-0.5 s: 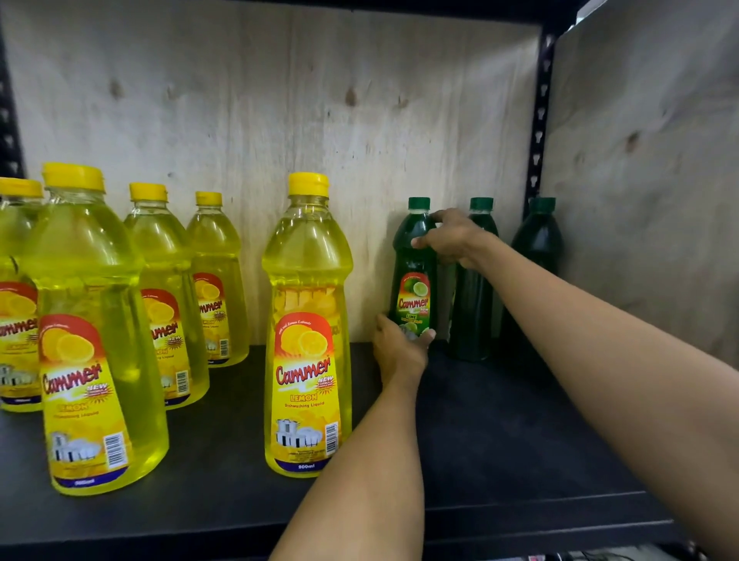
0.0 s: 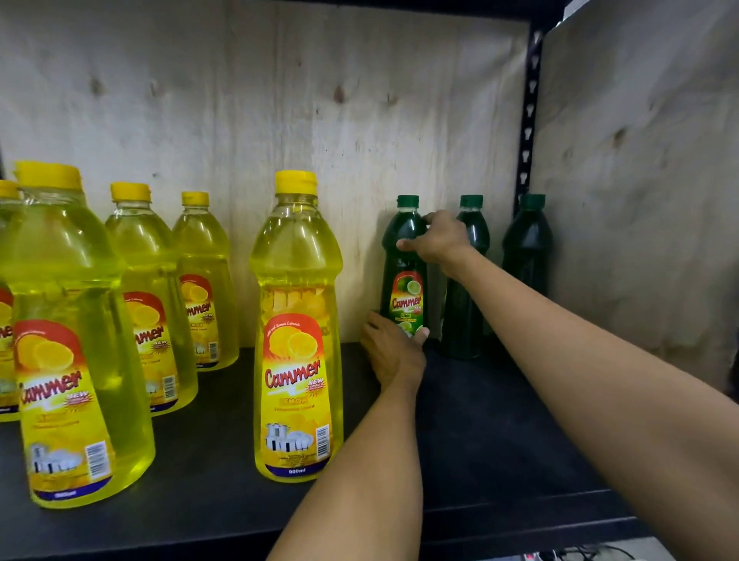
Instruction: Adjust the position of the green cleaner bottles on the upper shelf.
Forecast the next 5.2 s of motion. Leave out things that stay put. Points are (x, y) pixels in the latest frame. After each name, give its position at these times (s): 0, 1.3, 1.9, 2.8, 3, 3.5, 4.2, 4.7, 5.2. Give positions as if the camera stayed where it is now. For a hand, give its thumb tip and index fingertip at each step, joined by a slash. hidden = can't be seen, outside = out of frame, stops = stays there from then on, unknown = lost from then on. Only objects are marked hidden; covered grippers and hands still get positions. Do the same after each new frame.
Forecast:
green dishwashing liquid bottle: (464, 283) (470, 287) (442, 297) (434, 294) stops
green dishwashing liquid bottle: (525, 261) (525, 261) (525, 261) (525, 261) (525, 261) (563, 275) (532, 276) (593, 306) (601, 372)
left hand: (427, 330)/(376, 314) (487, 348)/(456, 322) (464, 353)/(409, 324) (457, 352)/(395, 329) (453, 349)/(386, 328) (481, 332)/(445, 290) (539, 341)/(499, 316) (542, 374)/(510, 344) (539, 436)/(463, 359)
right hand: (398, 241)/(417, 227) (453, 237)/(483, 204) (426, 251)/(453, 208) (448, 261)/(441, 222) (445, 260)/(436, 222) (517, 245)/(537, 207) (503, 240)/(540, 215) (535, 248)/(571, 215) (483, 250)/(534, 212)

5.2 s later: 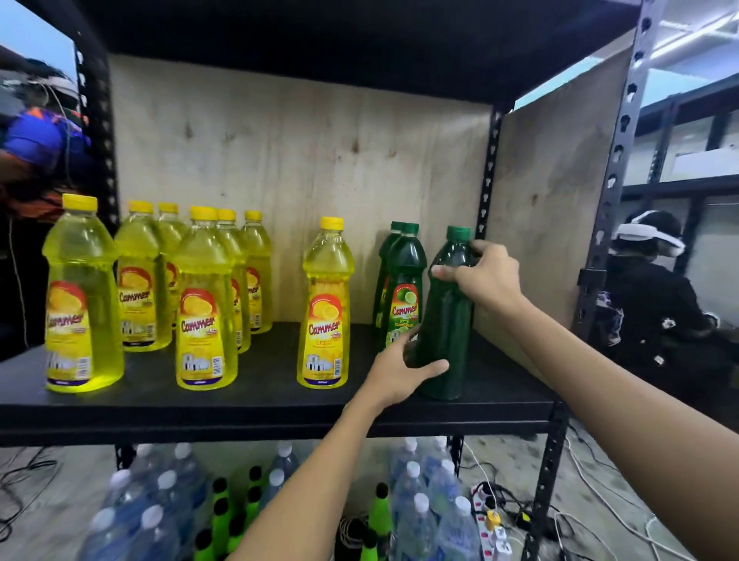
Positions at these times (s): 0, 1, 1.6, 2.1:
left hand: (451, 364)/(421, 329) (454, 369)/(407, 333) (444, 373)/(407, 331) (426, 373)/(406, 329)
right hand: (431, 268)/(465, 247) (434, 271)/(436, 249) (415, 286)/(457, 251) (415, 300)/(450, 259)

